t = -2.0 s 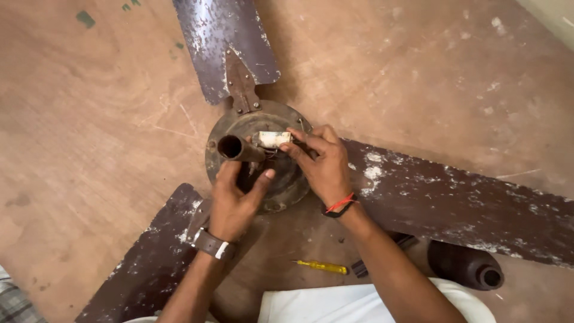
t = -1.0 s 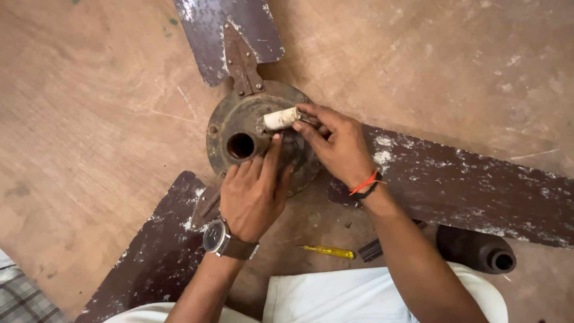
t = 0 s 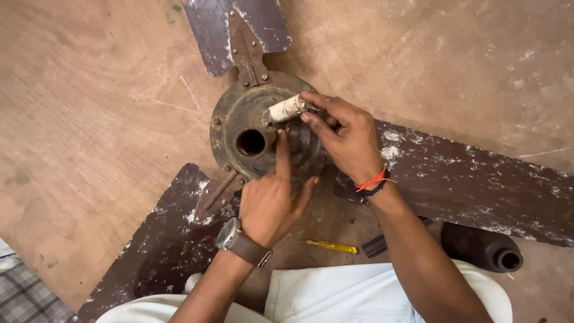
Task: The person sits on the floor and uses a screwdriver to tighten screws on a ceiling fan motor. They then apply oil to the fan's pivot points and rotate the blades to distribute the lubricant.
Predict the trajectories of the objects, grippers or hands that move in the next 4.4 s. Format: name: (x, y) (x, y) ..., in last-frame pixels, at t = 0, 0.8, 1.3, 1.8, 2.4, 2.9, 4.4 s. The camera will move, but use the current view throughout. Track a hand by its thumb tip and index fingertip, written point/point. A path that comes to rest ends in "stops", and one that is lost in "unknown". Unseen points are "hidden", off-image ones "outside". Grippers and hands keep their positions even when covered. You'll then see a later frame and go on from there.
left hand: (311, 182)/(273, 132) (317, 183)/(280, 129) (310, 178)/(292, 142) (274, 165)/(261, 173) (260, 149)/(259, 118) (261, 146)/(261, 117) (266, 142)/(262, 113)
right hand: (306, 119)/(306, 95) (311, 118)/(306, 107) (314, 111)/(311, 103) (304, 121)/(310, 108) (302, 125)/(307, 114) (301, 125)/(302, 112) (296, 130)/(299, 100)

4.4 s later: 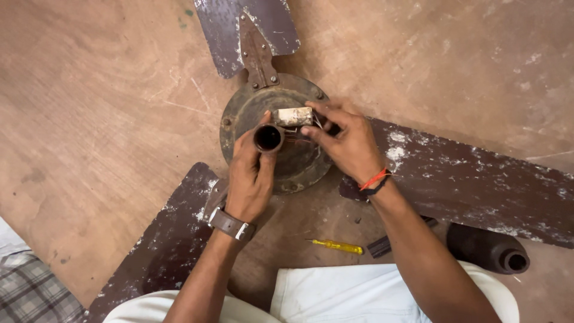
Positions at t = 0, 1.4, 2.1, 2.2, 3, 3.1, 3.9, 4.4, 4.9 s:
white cylindrical capacitor: (294, 117) (289, 118) (281, 111) (280, 112) (288, 86) stops
brown three-blade ceiling fan: (279, 133) (278, 131) (279, 127) (279, 129) (295, 129) (295, 129) (298, 121) (295, 112) (291, 123)
left hand: (274, 143)/(270, 115) (272, 145)/(269, 115) (271, 142)/(270, 115) (271, 141)/(271, 117) (272, 145)/(242, 114) (272, 170)/(230, 138) (290, 169)/(232, 123) (282, 167)/(232, 118) (282, 179)/(233, 120)
right hand: (303, 132)/(306, 102) (310, 121)/(305, 106) (297, 124)/(292, 102) (297, 124)/(291, 103) (423, 198)/(423, 195) (421, 195)/(427, 192) (465, 154)/(450, 154) (461, 143)/(450, 151) (458, 154)/(444, 160)

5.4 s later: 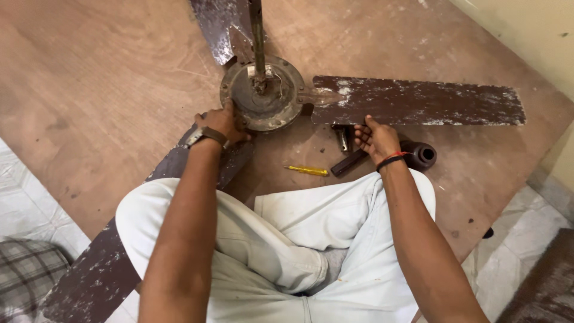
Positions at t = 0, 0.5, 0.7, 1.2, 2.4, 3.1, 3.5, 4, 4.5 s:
yellow screwdriver: (308, 170) (308, 170) (306, 166) (301, 135) (231, 110) (237, 111) (232, 112) (238, 112) (237, 112)
left hand: (249, 140)/(227, 99) (246, 131)/(223, 119) stops
right hand: (369, 117)/(364, 123) (315, 169)/(318, 158) (313, 170)/(314, 162) (306, 137)/(305, 130) (236, 101)/(232, 87) (251, 109)/(239, 104) (245, 109)/(235, 99) (247, 103)/(244, 93) (247, 107)/(248, 102)

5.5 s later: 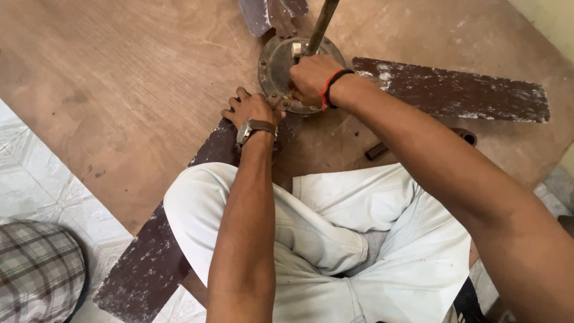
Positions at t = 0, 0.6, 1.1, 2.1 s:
yellow screwdriver: (290, 96) (280, 85) (281, 89) (362, 120)
right hand: (296, 92)/(303, 88) (293, 81)/(283, 79) (289, 84)/(292, 81) (365, 122)/(365, 120)

